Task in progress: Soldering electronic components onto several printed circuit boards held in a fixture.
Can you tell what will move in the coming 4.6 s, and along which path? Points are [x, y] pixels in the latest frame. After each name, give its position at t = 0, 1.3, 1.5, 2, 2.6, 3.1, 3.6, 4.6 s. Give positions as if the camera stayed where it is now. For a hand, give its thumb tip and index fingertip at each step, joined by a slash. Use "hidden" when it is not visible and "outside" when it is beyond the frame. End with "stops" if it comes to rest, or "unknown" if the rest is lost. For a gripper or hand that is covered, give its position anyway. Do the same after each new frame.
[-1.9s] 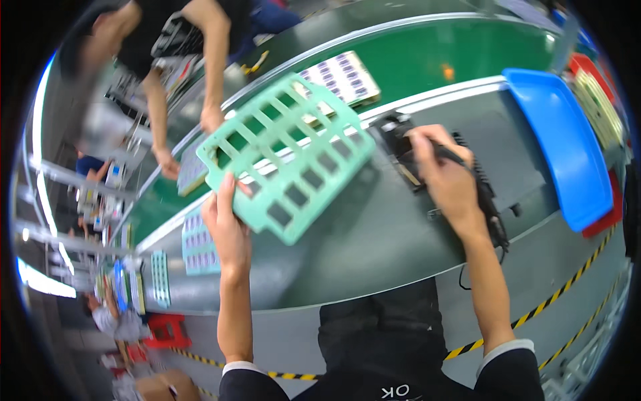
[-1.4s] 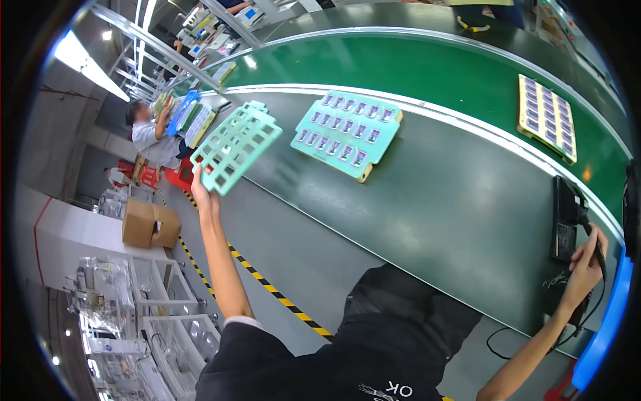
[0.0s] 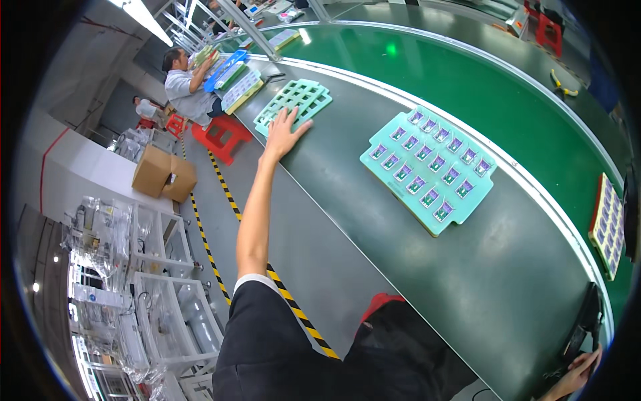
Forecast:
green perforated cover plate: [288, 105] [305, 112] stops
green-topped fixture with circuit boards: [429, 166] [429, 166] [429, 166] [457, 182] [472, 264] [477, 271] [475, 287] [475, 281]
black soldering iron: [595, 341] [593, 333] [593, 341] [594, 330] [601, 322] stops
left hand: [302, 121]/[293, 107] [337, 103]/[339, 100] [359, 98]/[368, 101] [410, 117]/[416, 112] [556, 235]/[558, 240] [529, 198]/[539, 200] [546, 203]/[555, 209] [543, 208]/[548, 212]

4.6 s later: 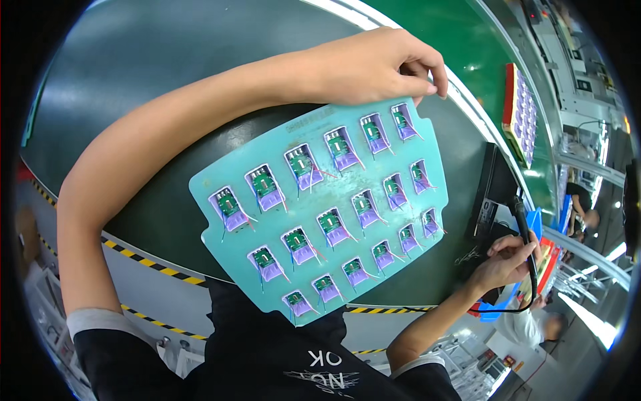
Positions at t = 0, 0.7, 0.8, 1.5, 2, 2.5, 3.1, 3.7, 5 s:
green-topped fixture with circuit boards: [329, 206] [322, 209] [320, 210] [334, 217] [321, 207] [320, 211] [323, 202] [322, 201] [316, 196]
left hand: [434, 90]/[438, 94] [433, 96]/[439, 100] [432, 96]/[441, 99] [443, 116]/[468, 121] [442, 91]/[445, 94] [443, 90]/[444, 93] [444, 87]/[443, 90] [449, 93]/[447, 93] [446, 103]/[441, 94]

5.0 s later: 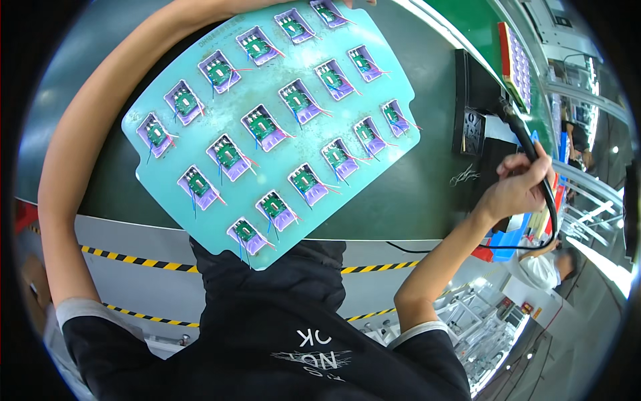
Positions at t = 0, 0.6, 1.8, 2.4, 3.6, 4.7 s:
green-topped fixture with circuit boards: [272, 122] [247, 120] [252, 128] [251, 126] [240, 125] [239, 112]
black soldering iron: [520, 130] [523, 162] [386, 187] [385, 185] [550, 163] [544, 173]
right hand: [549, 159]/[535, 143] [583, 244]/[571, 215] [477, 232]/[467, 215] [480, 237]/[467, 218] [584, 223]/[574, 206] [571, 224]/[559, 207]

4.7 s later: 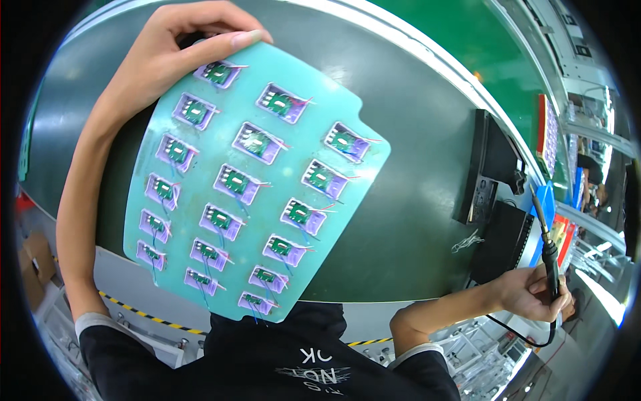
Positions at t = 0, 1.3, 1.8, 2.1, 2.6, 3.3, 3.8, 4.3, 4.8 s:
green-topped fixture with circuit boards: [243, 180] [279, 198] [282, 214] [276, 210] [285, 203] [288, 226] [319, 255] [403, 100] outside
black soldering iron: [549, 253] [535, 201] [531, 195] [531, 195] [527, 209] stops
left hand: [238, 45]/[248, 47] [195, 274]/[165, 211] [236, 259]/[188, 201] [235, 256]/[189, 194] [230, 257]/[182, 198] [236, 297]/[177, 245] [255, 285]/[192, 215] [329, 76]/[288, 3] [421, 3]/outside
right hand: [566, 303]/[558, 286] [557, 214]/[547, 211] [550, 203]/[538, 197] [549, 205]/[551, 195] [486, 230]/[471, 217] [460, 189]/[411, 164] [528, 205]/[478, 160] [512, 267]/[504, 209] [412, 260]/[435, 234]

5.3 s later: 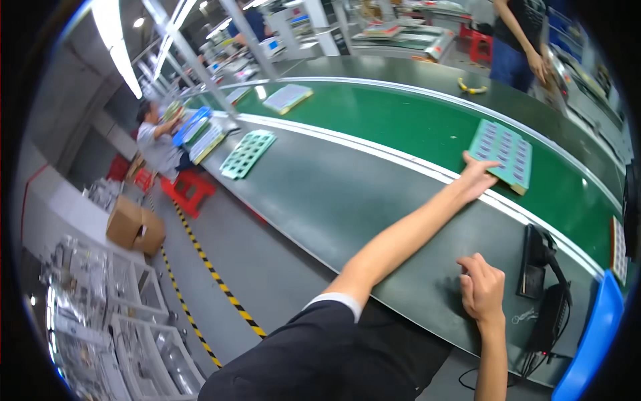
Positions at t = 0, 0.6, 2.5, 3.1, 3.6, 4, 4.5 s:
green perforated cover plate: hidden hidden [245, 164] [245, 164] [246, 161] [252, 158] [255, 154]
left hand: [496, 163]/[478, 148] [492, 163]/[488, 172] [212, 161]/[219, 166] [212, 177]/[214, 189] [222, 169]/[214, 176] [231, 167]/[220, 167] [251, 167]/[250, 163]
right hand: [454, 276]/[459, 266] [430, 278]/[451, 281] [444, 300]/[462, 299] [441, 298]/[459, 297] [435, 299]/[452, 295] [437, 303]/[454, 297] [447, 289]/[459, 292]

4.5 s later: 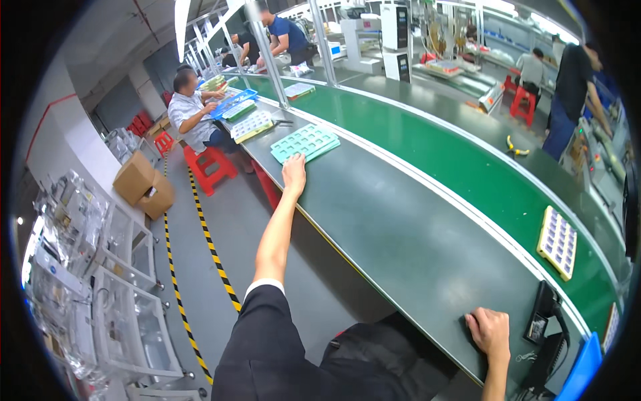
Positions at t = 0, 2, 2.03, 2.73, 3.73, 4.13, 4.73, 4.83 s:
left hand: [305, 161]/[304, 157] [501, 251]/[503, 250] [500, 250]/[503, 249] [501, 260]/[512, 241] [497, 256]/[500, 248] [495, 252]/[491, 244] stops
right hand: [469, 317]/[479, 321] [508, 239]/[502, 242] [507, 238]/[501, 242] [504, 237]/[498, 238] [481, 242]/[487, 260] [478, 244]/[486, 264] [467, 251]/[484, 263] [465, 255]/[484, 264]

